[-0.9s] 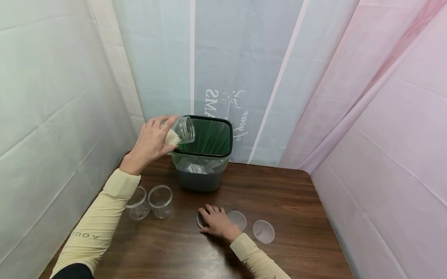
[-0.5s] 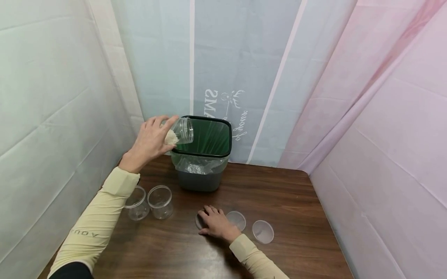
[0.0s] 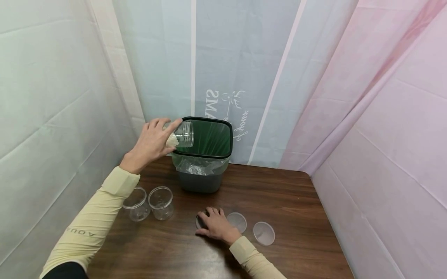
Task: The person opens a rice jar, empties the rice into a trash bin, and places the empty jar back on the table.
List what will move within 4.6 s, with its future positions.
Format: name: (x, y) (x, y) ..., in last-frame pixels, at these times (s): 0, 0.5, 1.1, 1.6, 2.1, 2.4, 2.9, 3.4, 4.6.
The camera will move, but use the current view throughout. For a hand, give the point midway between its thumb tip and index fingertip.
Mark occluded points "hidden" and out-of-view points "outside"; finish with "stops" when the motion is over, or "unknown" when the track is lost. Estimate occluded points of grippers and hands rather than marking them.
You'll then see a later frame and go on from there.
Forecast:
clear plastic rice jar: (177, 135) (178, 134) (178, 133) (177, 133) (179, 133) (180, 133) (182, 132) (184, 132) (188, 135)
left hand: (180, 135) (181, 135) (181, 133) (178, 134) (180, 134) (181, 134) (183, 132) (185, 131) (190, 132)
right hand: (199, 225) (199, 221) (201, 217) (203, 215) (204, 214) (204, 214) stops

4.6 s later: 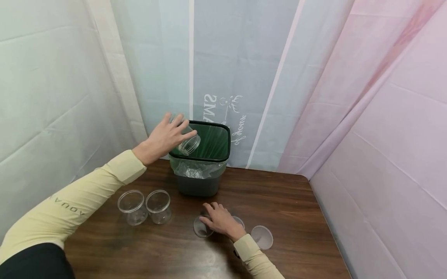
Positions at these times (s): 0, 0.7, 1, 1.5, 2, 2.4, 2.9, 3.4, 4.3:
clear plastic rice jar: (185, 138) (187, 135) (186, 135) (188, 138) (191, 130) (179, 123) (172, 140) (174, 164) (182, 206)
left hand: (187, 135) (190, 138) (188, 138) (191, 140) (192, 129) (178, 124) (172, 141) (173, 167) (183, 209)
right hand: (204, 213) (204, 213) (206, 212) (209, 211) (212, 206) (217, 204) (220, 198) (222, 196) (225, 193)

